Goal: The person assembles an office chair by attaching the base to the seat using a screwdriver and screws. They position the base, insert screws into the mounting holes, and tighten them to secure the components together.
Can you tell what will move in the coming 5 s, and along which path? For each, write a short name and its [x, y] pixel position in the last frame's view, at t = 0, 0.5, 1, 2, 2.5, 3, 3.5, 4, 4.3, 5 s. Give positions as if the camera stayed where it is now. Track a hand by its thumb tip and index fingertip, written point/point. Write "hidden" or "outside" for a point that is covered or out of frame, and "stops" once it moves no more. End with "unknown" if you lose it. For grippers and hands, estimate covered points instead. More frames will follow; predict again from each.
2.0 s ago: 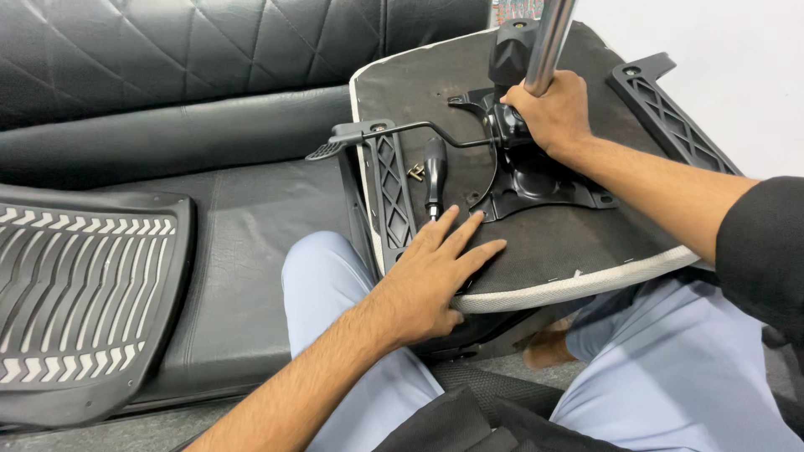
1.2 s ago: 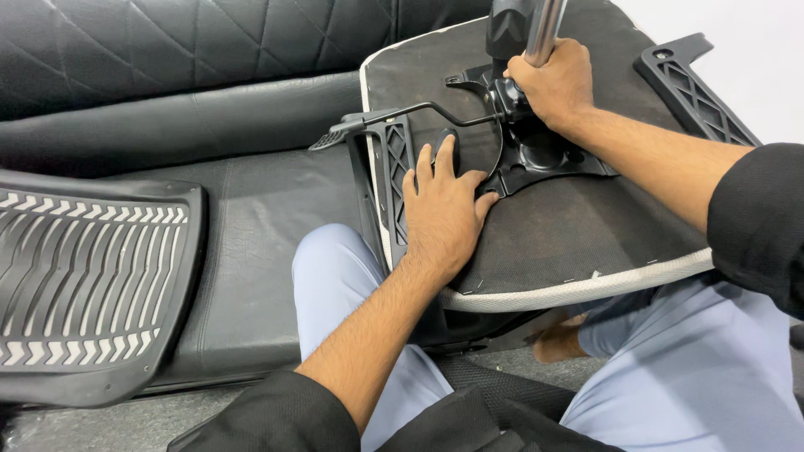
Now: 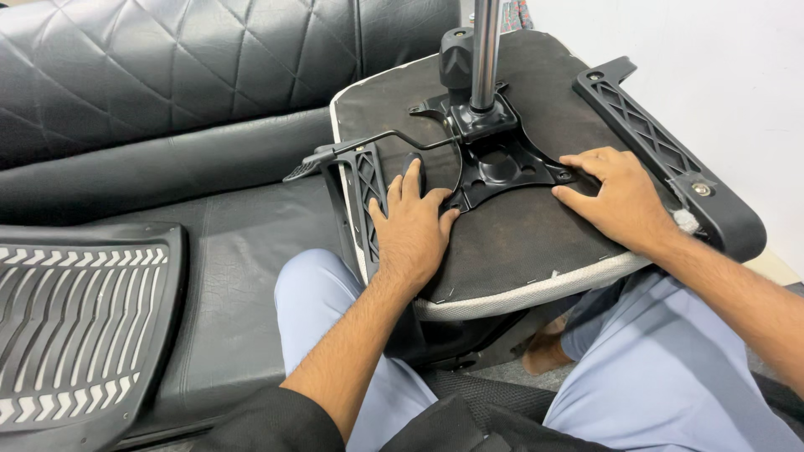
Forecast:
small brass screw: hidden hidden hidden hidden hidden hidden [394, 183] [404, 191] [418, 166] [454, 199]
left hand: [456, 217]/[446, 193] [453, 214]/[443, 190] [450, 214]/[441, 191] [449, 214]/[437, 195] [449, 214]/[438, 194] [451, 213]/[441, 194] [398, 196]/[391, 175] [409, 196]/[397, 193] [418, 169]/[411, 162] [455, 206]/[449, 194]

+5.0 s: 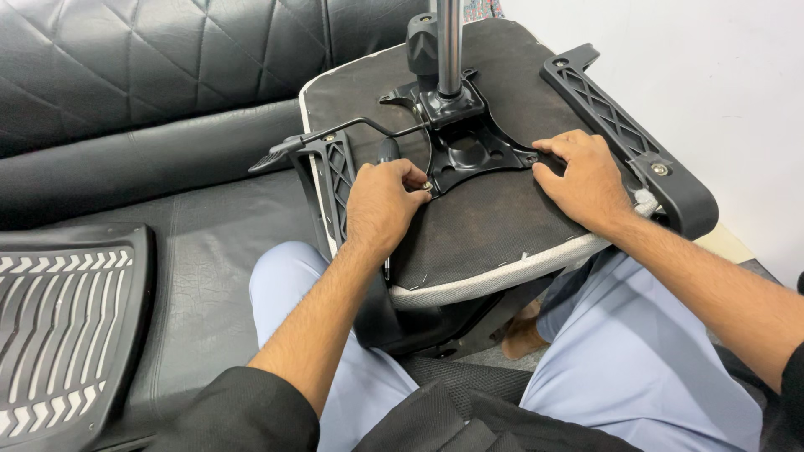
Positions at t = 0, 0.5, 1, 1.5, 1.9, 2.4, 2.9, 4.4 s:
left hand: [429, 194]/[423, 182] [425, 188]/[424, 183] [421, 186]/[428, 179] [425, 181]/[427, 179] [429, 187]/[431, 169] [427, 190]/[432, 184] [434, 193]/[427, 179] [496, 167]/[483, 162]
right hand: [537, 169]/[537, 150] [537, 169]/[536, 149] [536, 169]/[535, 149] [532, 166]/[535, 146] [530, 167]/[535, 147] [531, 166]/[534, 148] [531, 167]/[535, 148] [500, 181]/[489, 150]

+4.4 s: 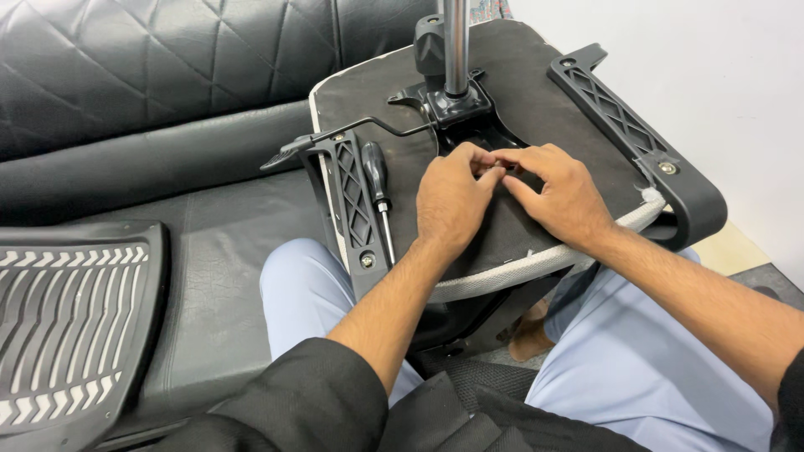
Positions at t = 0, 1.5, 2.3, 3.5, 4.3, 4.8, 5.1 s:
small brass screw: [498, 163] [543, 140] [537, 152] stops
left hand: [501, 169]/[488, 164] [436, 192]/[430, 182] stops
right hand: [504, 183]/[494, 152] [543, 143]/[547, 133] [540, 157]/[541, 144] [532, 158]/[542, 150] [534, 156]/[544, 151] [537, 152]/[538, 149] [534, 155]/[543, 152]

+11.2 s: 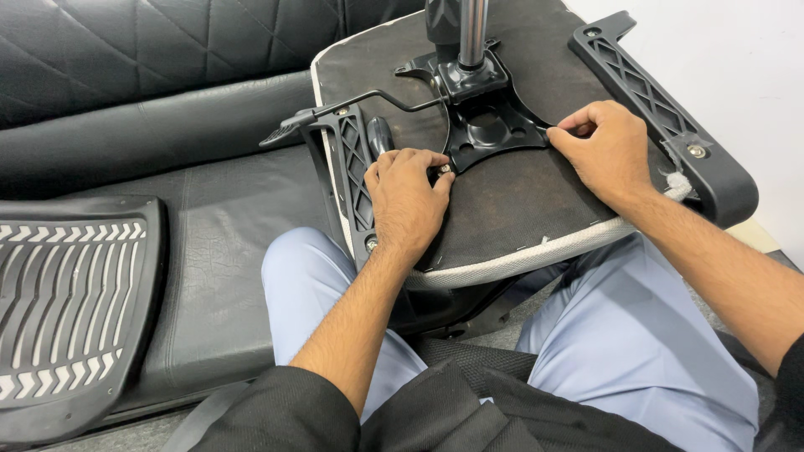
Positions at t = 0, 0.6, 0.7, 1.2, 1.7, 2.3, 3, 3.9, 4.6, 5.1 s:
right hand: [554, 134]/[566, 133] [554, 134]/[563, 133] [553, 133]/[566, 134] [551, 139]/[559, 112] [538, 149]/[540, 119] stops

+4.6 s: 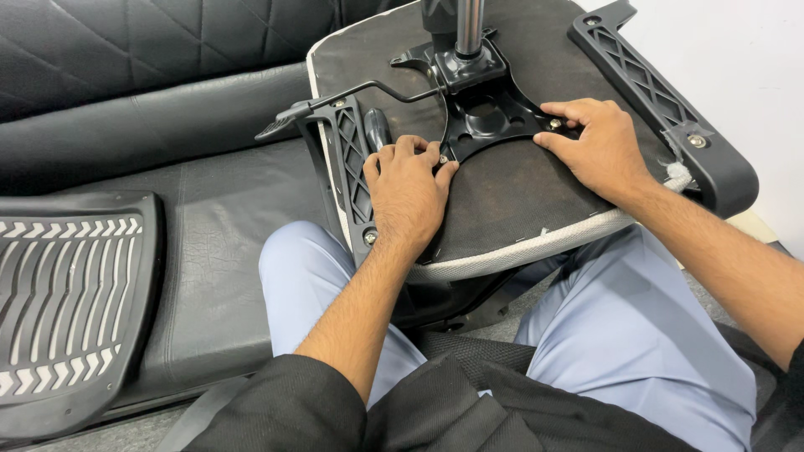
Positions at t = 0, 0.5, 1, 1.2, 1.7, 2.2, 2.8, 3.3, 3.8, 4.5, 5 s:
right hand: [539, 141]/[543, 110] [540, 143]/[544, 111] [541, 142]/[547, 112] [541, 143]/[546, 111] [542, 143]/[548, 112] [557, 126]/[558, 115] [551, 127]/[561, 124] [550, 125]/[561, 120] [553, 126]/[563, 125] stops

